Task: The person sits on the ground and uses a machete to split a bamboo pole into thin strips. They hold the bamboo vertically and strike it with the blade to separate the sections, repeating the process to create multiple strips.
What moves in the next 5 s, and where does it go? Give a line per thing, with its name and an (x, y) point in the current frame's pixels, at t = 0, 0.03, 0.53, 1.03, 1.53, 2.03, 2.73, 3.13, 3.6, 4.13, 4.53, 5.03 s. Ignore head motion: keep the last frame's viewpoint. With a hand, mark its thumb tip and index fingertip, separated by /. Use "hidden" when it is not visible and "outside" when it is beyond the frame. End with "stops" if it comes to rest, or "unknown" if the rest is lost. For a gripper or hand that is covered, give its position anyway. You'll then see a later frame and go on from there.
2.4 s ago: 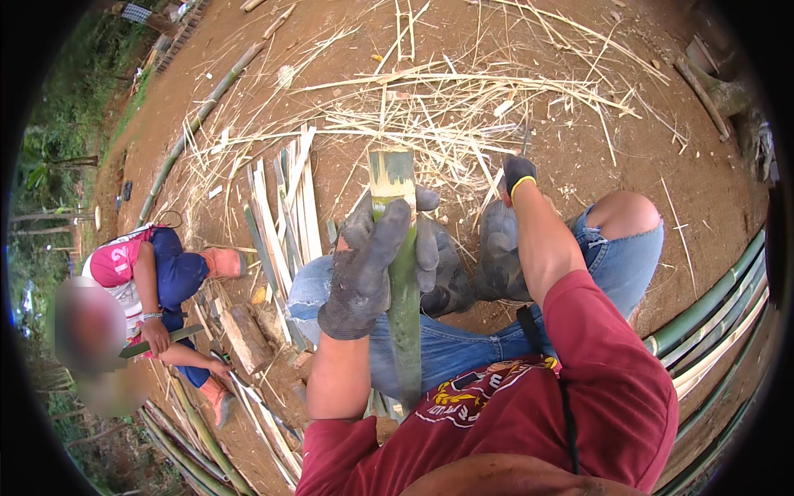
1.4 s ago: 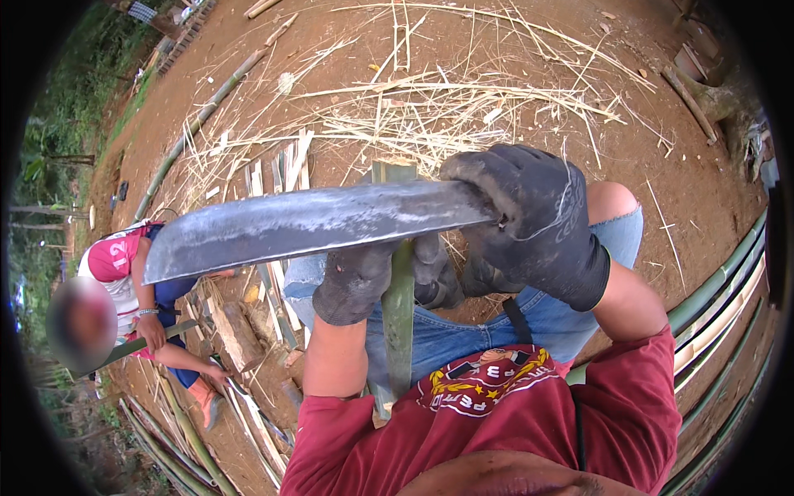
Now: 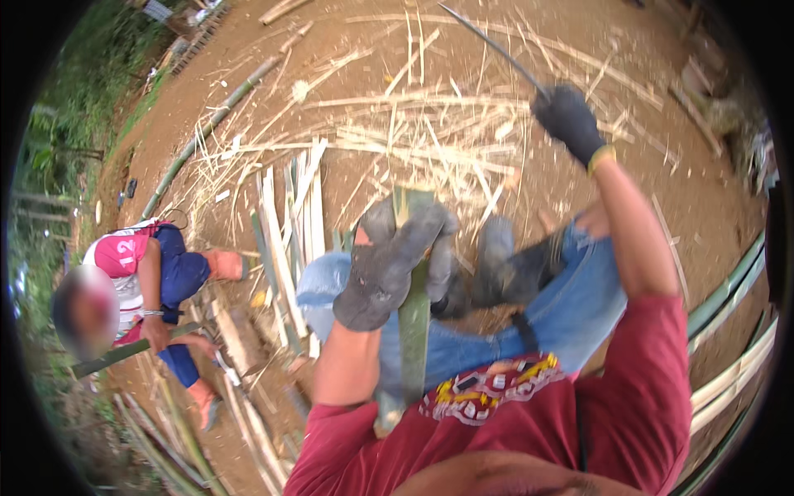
machete with wooden handle: (502, 56) (495, 51) (366, 219) (358, 214) (355, 216) (432, 78) (366, 214) (362, 217) (428, 86) (374, 230) (368, 215) (395, 148)
short green bamboo slat: (414, 304) (412, 298) (413, 281) (411, 278) (409, 278) (416, 275) (414, 280) (415, 287) (418, 272) (418, 284) (419, 288) (417, 295)
left hand: (427, 218)/(442, 235) (427, 209)/(441, 225) (432, 206)/(448, 201) (426, 205)/(444, 198) (430, 199)/(442, 190) (434, 189)/(447, 200) (431, 201)/(445, 191) (430, 195)/(442, 193) (422, 185)/(446, 197) (427, 216)/(440, 197) (429, 205)/(444, 202) (435, 216)/(451, 214)
right hand: (526, 99)/(533, 102) (527, 98)/(533, 103) (474, 201)/(478, 186) (462, 205)/(462, 175) (459, 189)/(455, 170) (506, 139)/(510, 137) (478, 205)/(466, 168) (472, 197)/(464, 168) (512, 138)/(517, 136) (482, 220)/(480, 180) (473, 208)/(474, 174) (485, 163)/(484, 142)

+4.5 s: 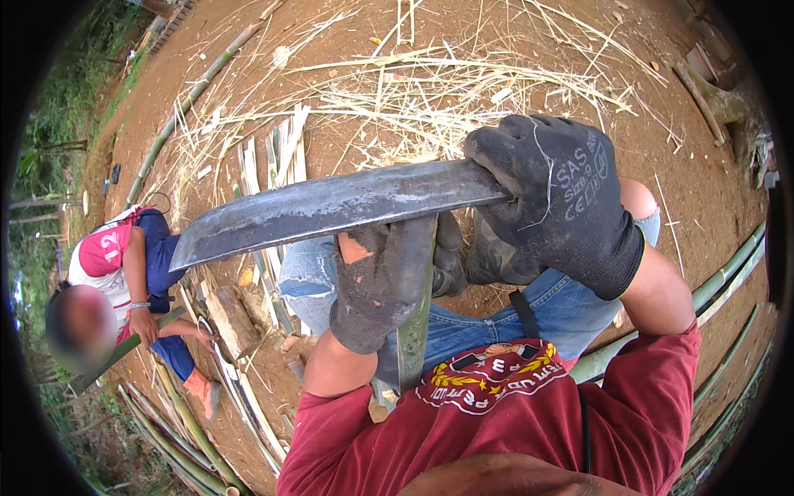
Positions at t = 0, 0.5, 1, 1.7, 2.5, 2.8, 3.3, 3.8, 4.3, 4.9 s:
machete with wooden handle: (357, 200) (388, 116) (372, 229) (369, 215) (413, 70) (515, 6) (350, 200) (339, 166) (519, 5) (365, 158)
short green bamboo slat: (418, 288) (416, 297) (427, 330) (418, 334) (395, 312) (404, 286) (394, 331) (384, 339) (372, 321) (376, 316)
left hand: (432, 190)/(448, 185) (439, 206)/(456, 201) (432, 238)/(452, 209) (433, 215)/(453, 197) (392, 183)/(422, 172) (401, 145)/(438, 145) (412, 196)/(411, 163) (417, 198)/(414, 150) (408, 135)/(419, 112) (405, 154)/(404, 125)
right hand: (482, 193)/(485, 154) (491, 136)/(491, 113) (512, 225)/(517, 201) (504, 214)/(505, 186) (520, 113)/(517, 90) (579, 69)/(580, 70) (522, 185)/(530, 151) (518, 169)/(497, 104) (591, 41)/(592, 43) (530, 141)/(514, 101)

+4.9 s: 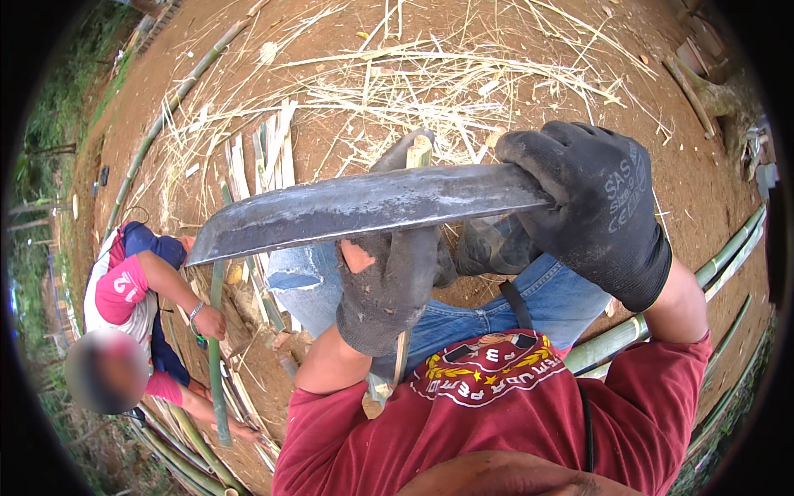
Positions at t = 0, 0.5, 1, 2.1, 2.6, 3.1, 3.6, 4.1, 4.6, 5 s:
machete with wooden handle: (385, 201) (388, 228) (602, 79) (493, 149) (568, 154) (503, 169) (575, 143) (384, 236) (404, 313) (404, 311)
short green bamboo slat: (403, 337) (410, 358) (423, 317) (428, 311) (414, 304) (421, 309) (406, 332) (429, 336) (440, 353) (440, 352)
left hand: (424, 204)/(418, 169) (428, 235)/(417, 189) (378, 239)/(452, 213) (419, 238)/(429, 230) (377, 228)/(412, 220) (402, 236)/(416, 227) (398, 298)/(414, 256) (460, 284)/(453, 250) (473, 300)/(471, 261) (475, 297)/(479, 266)
right hand: (528, 187)/(518, 154) (517, 223)/(511, 191) (622, 117)/(628, 113) (465, 228)/(460, 227) (515, 200)/(505, 195) (454, 236)/(453, 239) (527, 196)/(501, 192) (494, 243)/(487, 209) (509, 281)/(487, 244) (515, 275)/(486, 246)

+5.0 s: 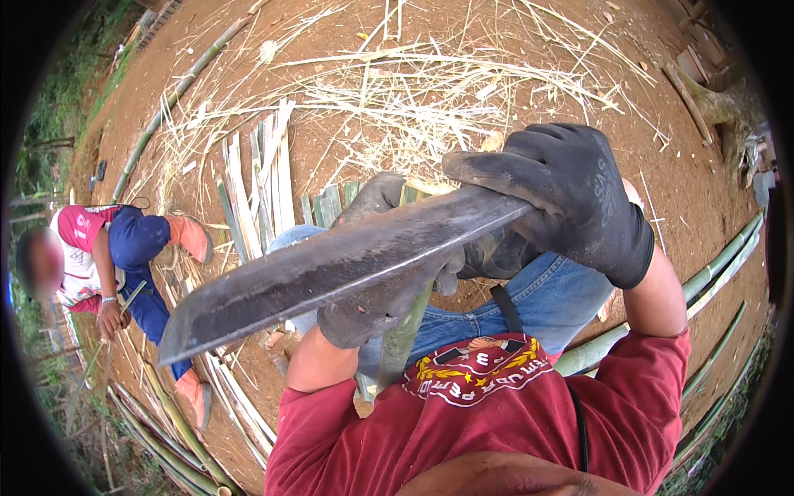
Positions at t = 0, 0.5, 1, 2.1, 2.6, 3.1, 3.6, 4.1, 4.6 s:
machete with wooden handle: (360, 254) (467, 29) (351, 193) (486, 99) (346, 133) (336, 175) (330, 174) (323, 188) (440, 53)
short green bamboo slat: (407, 312) (408, 302) (396, 326) (394, 307) (402, 298) (397, 299) (393, 303) (395, 307) (379, 301)
left hand: (450, 227)/(457, 198) (446, 213)/(424, 199) (433, 211)/(410, 193) (429, 214)/(402, 204) (434, 214)/(421, 197) (427, 210)/(422, 188) (426, 213)/(436, 196) (433, 222)/(437, 203) (391, 208)/(387, 199)
right hand: (507, 214)/(461, 161) (530, 98)/(531, 85) (504, 209)/(493, 169) (543, 127)/(558, 119) (486, 184)/(487, 168) (481, 200)/(477, 176) (473, 201)/(472, 171) (464, 209)/(469, 177) (532, 130)/(545, 137)

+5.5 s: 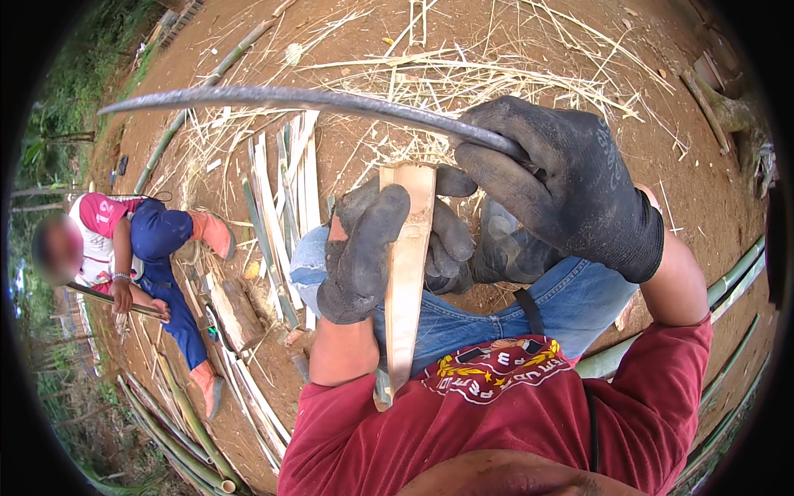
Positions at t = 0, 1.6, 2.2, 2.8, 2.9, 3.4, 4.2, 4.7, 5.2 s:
machete with wooden handle: (347, 104) (453, 26) (343, 110) (331, 175) (330, 177) (487, 83) (412, 89) (322, 136) (283, 159)
short green bamboo slat: (406, 270) (408, 260) (391, 279) (396, 284) (395, 285) (393, 286) (391, 279) (394, 286) (392, 291)
left hand: (392, 187)/(450, 188) (385, 169)/(459, 186) (398, 211)/(458, 194) (416, 197)/(437, 186) (420, 196)/(437, 187) (411, 196)/(412, 203) (396, 205)/(464, 188) (423, 214)/(433, 228) (428, 214)/(433, 239)
right hand: (474, 173)/(467, 143) (518, 95)/(520, 92) (466, 153)/(468, 125) (452, 194)/(458, 158) (447, 194)/(457, 160) (549, 116)/(557, 97) (494, 118)/(496, 94) (460, 186)/(458, 160) (439, 206)/(427, 177)

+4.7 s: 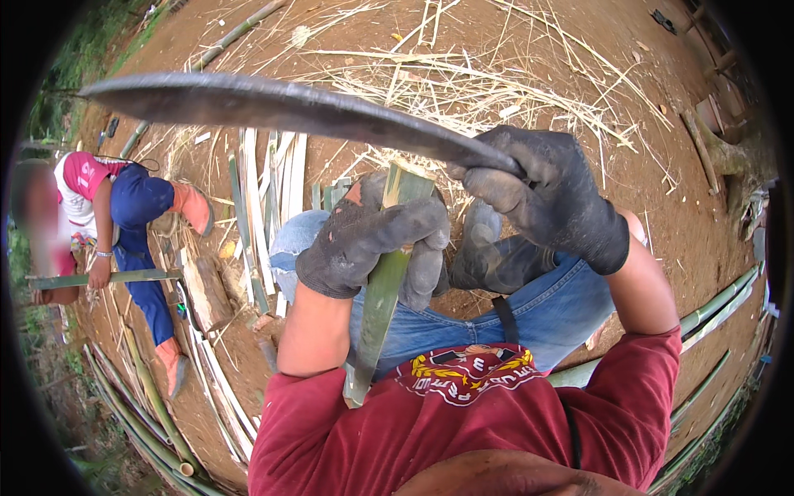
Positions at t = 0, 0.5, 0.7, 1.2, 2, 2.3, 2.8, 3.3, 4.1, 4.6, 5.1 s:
machete with wooden handle: (329, 118) (284, 136) (283, 180) (372, 100) (297, 111) (314, 121) (392, 129) (481, 59) (374, 306) (413, 226) (356, 257)
short green bamboo slat: (383, 283) (381, 287) (380, 289) (367, 290) (393, 289) (399, 295) (378, 294) (397, 288) (404, 376) (411, 321) (405, 350)
left hand: (423, 212)/(429, 228) (427, 213)/(428, 239) (429, 217)/(439, 230) (404, 206)/(416, 223) (454, 236)/(461, 219) (469, 249)/(469, 221) (435, 215)/(444, 203) (448, 232)/(418, 214) (496, 277)/(472, 245) (478, 281)/(455, 263) (452, 254)/(445, 235)
right hand: (463, 189)/(463, 162) (440, 206)/(431, 175) (446, 212)/(433, 175) (453, 145)/(467, 131) (401, 148)/(399, 137) (424, 169)/(406, 147) (499, 171)/(481, 199) (514, 151)/(500, 127) (518, 276)/(504, 229) (524, 209)/(517, 177) (502, 248)/(495, 199)

